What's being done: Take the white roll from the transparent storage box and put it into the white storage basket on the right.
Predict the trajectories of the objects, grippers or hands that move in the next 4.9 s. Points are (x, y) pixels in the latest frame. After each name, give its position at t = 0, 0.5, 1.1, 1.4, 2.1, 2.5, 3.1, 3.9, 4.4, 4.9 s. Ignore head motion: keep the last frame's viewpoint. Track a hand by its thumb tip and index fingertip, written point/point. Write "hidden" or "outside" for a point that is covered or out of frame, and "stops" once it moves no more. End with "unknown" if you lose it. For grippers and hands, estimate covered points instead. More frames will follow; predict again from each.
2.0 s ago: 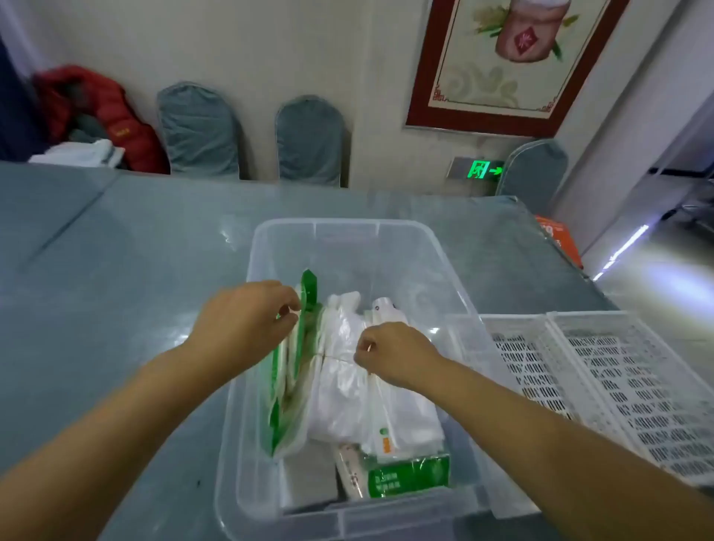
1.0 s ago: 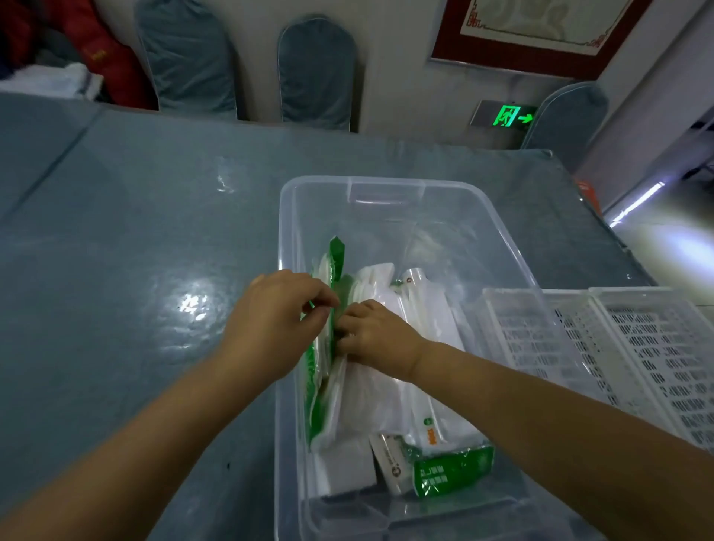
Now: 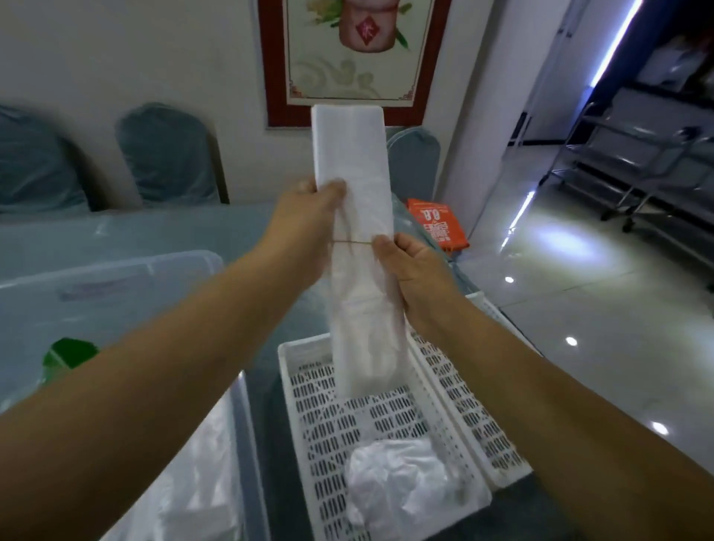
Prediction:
white folded bag roll with rubber band: (359, 248) (510, 361) (498, 355) (498, 341) (470, 329) stops
white folded bag roll with rubber band: hidden hidden hidden hidden hidden hidden (74, 428) (116, 378) (212, 343) (265, 331)
green disposable glove pack: hidden hidden hidden hidden hidden outside outside (36, 504) (58, 508) (58, 421)
green disposable glove pack: (67, 359) hidden hidden hidden hidden (18, 433) (11, 419) (88, 419) stops
left hand: (342, 180)/(346, 184) (444, 311)/(440, 308) (447, 368)/(445, 369) (448, 368)/(451, 356) (124, 357)/(132, 334) outside outside (8, 408)/(18, 396) (96, 433)/(71, 427) (81, 367)/(74, 352)
right hand: (369, 242)/(361, 245) (516, 342)/(514, 342) (503, 387)/(498, 356) (494, 371)/(490, 344) (206, 350)/(190, 348) (57, 472)/(40, 461) (62, 466)/(62, 455) (140, 345)/(115, 353) (235, 320)/(219, 325) (301, 307)/(278, 300)

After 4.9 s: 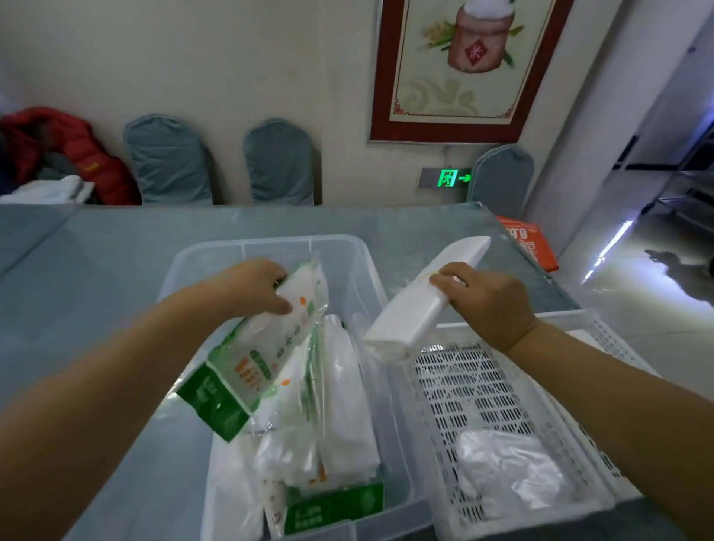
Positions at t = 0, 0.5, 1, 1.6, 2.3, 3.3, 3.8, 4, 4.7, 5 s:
white folded bag roll with rubber band: (585, 338) (585, 338) (585, 338) (585, 338) (607, 364) hidden hidden hidden hidden hidden
white folded bag roll with rubber band: (422, 301) (573, 333) (619, 351) (589, 297) (580, 376) (610, 381) (625, 371) (629, 374) (631, 381) (635, 387)
green disposable glove pack: (259, 348) (503, 270) (470, 364) (467, 377) stops
left hand: (292, 307)/(284, 295) (536, 242)/(537, 233) (503, 373)/(501, 367) (607, 316)/(606, 301) (573, 349)/(567, 345) (608, 380)/(596, 375) (656, 385)/(611, 353) (657, 403)/(619, 356) (679, 420)/(626, 362) (677, 421)/(627, 365)
right hand: (454, 285)/(438, 275) (610, 335)/(604, 315) (650, 343)/(644, 329) (618, 300)/(612, 295) (617, 400)/(621, 374) (648, 377)/(637, 370) (636, 374)/(640, 358) (653, 367)/(648, 357) (656, 375)/(649, 363) (660, 395)/(663, 387)

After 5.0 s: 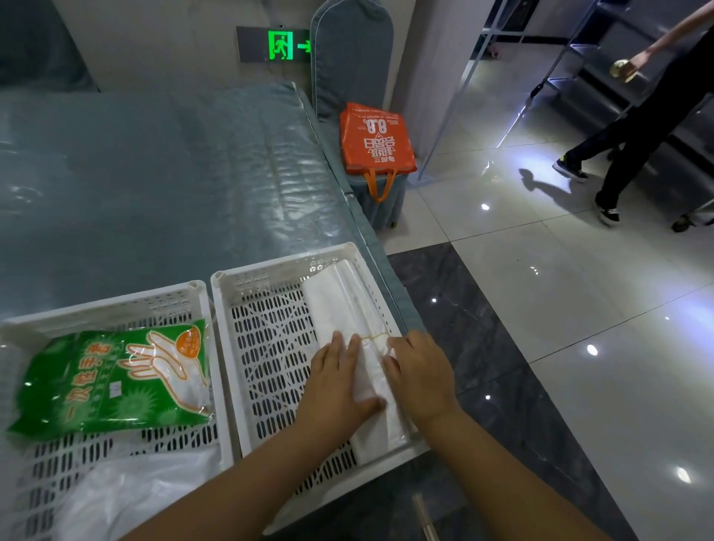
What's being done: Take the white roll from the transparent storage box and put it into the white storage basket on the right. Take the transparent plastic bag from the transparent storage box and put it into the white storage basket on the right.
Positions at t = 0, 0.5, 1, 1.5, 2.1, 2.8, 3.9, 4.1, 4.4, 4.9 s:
white folded bag roll with rubber band: (363, 351) (344, 358) (346, 325) stops
left hand: (388, 395)/(352, 327) (333, 387)/(314, 329) outside unknown
right hand: (382, 361)/(389, 350) (352, 336)/(352, 342) outside outside outside outside outside outside outside outside

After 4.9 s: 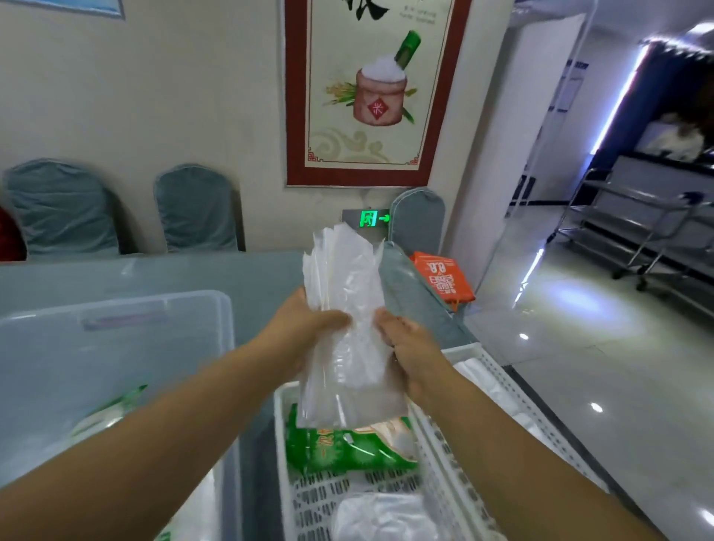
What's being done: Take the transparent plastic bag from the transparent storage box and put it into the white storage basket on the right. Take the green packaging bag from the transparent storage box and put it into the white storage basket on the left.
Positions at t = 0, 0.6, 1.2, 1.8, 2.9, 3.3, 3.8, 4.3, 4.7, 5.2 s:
transparent plastic bag bundle: (348, 335) (511, 417) (485, 427) (487, 449) (486, 469) (492, 477) (494, 473) (479, 468) stops
left hand: (349, 321)/(343, 294) (493, 418)/(467, 400) (491, 456)/(490, 437) (478, 451)/(461, 401) (461, 449)/(477, 394) (471, 453)/(513, 424) (472, 448)/(514, 423) (439, 418)/(447, 388) (292, 394)/(297, 360) outside
right hand: (372, 312)/(366, 325) (503, 404)/(510, 398) (503, 427)/(505, 406) (513, 437)/(514, 432) (515, 438)/(507, 433) (516, 428)/(521, 428) (519, 429)/(525, 428) (476, 392)/(470, 390) (363, 356)/(354, 354) (91, 399)/(96, 404)

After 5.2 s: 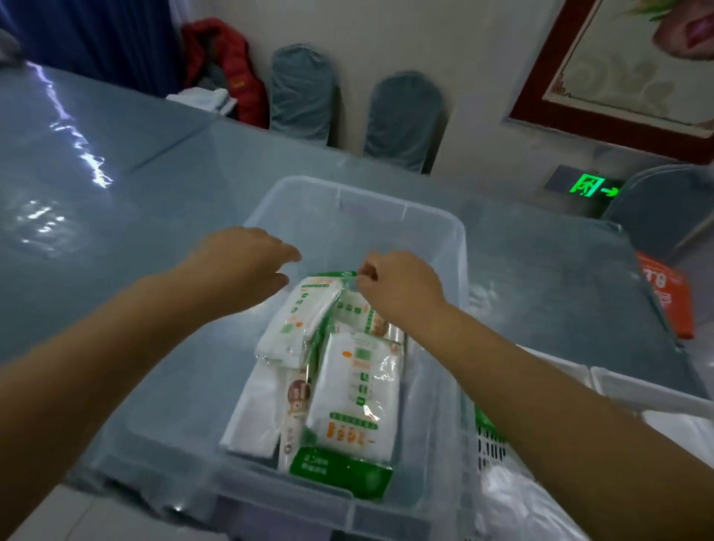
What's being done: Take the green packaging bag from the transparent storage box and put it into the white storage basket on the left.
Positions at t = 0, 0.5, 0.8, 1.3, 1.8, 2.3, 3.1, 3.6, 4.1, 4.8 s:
green disposable glove pack: (301, 320) (294, 315) (308, 274) (563, 236) (621, 392) (584, 344) (524, 445) (510, 424) (501, 406) (506, 438)
crumpled clear plastic gloves: (524, 508) (524, 508) (524, 508) (524, 508) (524, 508) (524, 508) (524, 508) (524, 508) (524, 508) (520, 532)
left hand: (289, 273)/(302, 252) (263, 269)/(279, 257) (291, 288)/(306, 249) (519, 238)/(521, 228) (599, 351)/(612, 360) (586, 381)/(565, 356) (530, 410)/(525, 393) (536, 449)/(530, 383) (532, 412)/(509, 352) (526, 512)/(518, 461)
right hand: (363, 275)/(362, 281) (304, 301)/(320, 307) (323, 267)/(331, 264) (615, 210)/(591, 223) (635, 382)/(643, 374) (618, 350)/(619, 347) (564, 371)/(552, 372) (536, 360)/(532, 364) (532, 354)/(529, 354) (554, 530)/(550, 482)

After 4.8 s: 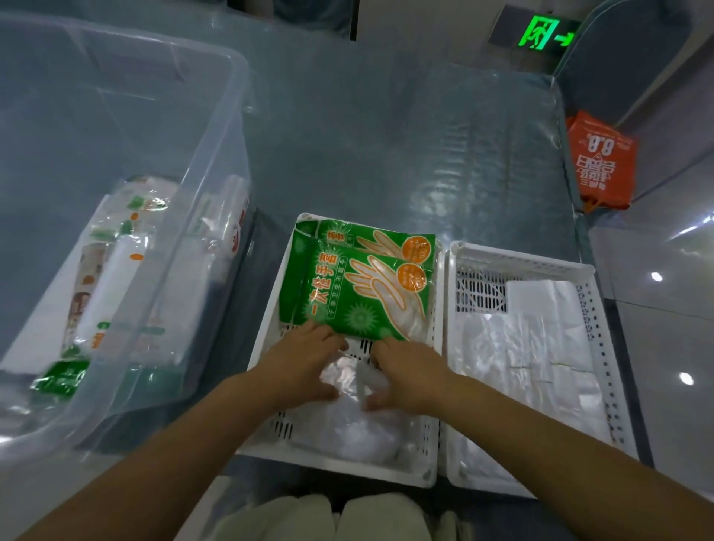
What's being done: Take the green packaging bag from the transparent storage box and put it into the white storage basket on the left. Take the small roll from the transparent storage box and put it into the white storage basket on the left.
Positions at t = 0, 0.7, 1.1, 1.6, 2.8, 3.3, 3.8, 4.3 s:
crumpled clear plastic gloves: (351, 407) (348, 421) (352, 282) (350, 267) (279, 258) stops
green disposable glove pack: (112, 307) (112, 307) (112, 307) (112, 307) (112, 307) (121, 312) (90, 216) (28, 188)
left hand: (339, 391)/(346, 345) (327, 404)/(330, 386) (328, 260)/(320, 229) (352, 300)/(357, 248) outside outside outside outside/(30, 211)
right hand: (363, 404)/(376, 361) (368, 408)/(373, 391) (375, 279)/(379, 265) (362, 280)/(369, 241) (55, 138)/(53, 122) (69, 244)/(96, 210) (128, 132)/(134, 139) (103, 152)/(106, 150)

